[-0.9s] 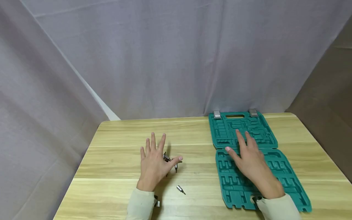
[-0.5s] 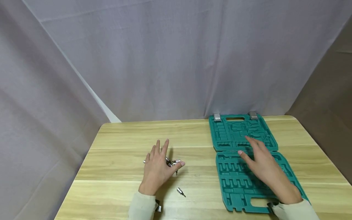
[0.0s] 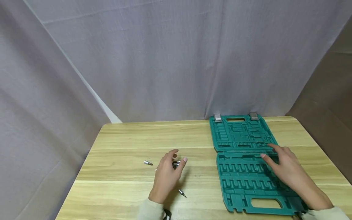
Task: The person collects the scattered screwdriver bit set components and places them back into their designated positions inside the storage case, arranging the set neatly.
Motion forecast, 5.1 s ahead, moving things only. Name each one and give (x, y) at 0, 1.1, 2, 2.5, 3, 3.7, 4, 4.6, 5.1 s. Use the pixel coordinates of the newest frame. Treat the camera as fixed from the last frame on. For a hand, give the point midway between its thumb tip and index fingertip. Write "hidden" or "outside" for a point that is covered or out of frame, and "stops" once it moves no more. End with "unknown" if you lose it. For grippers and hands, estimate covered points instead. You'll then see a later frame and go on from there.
left hand: (189, 153) (221, 175) (229, 181) (226, 174) stops
right hand: (270, 148) (289, 159) (290, 160) (289, 161) (287, 160) (285, 158) (286, 157) stops

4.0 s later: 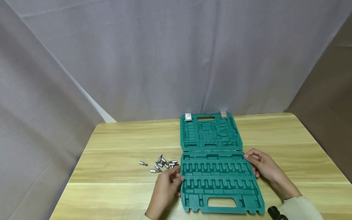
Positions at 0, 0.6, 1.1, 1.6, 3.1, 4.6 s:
silver screwdriver bit socket: (149, 192) (149, 192) (149, 192) (149, 192) (178, 192) (185, 165)
left hand: (189, 171) (188, 170) (187, 172) (185, 182) (185, 191) (192, 164)

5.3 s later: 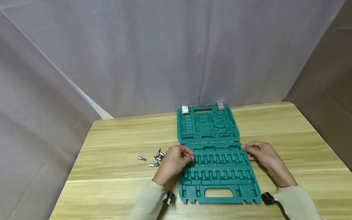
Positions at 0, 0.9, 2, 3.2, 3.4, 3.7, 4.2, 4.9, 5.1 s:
left hand: (198, 157) (199, 156) (198, 155) (175, 154) (177, 154) stops

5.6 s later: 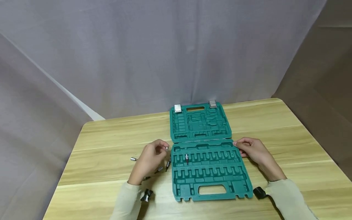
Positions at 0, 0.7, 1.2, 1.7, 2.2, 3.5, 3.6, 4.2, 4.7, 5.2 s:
silver screwdriver bit socket: (166, 149) (179, 151) (190, 155) (193, 158) stops
left hand: (173, 149) (186, 151) (196, 154) (198, 155) (199, 152) (202, 158) (202, 158) (200, 158) (191, 161) (167, 192)

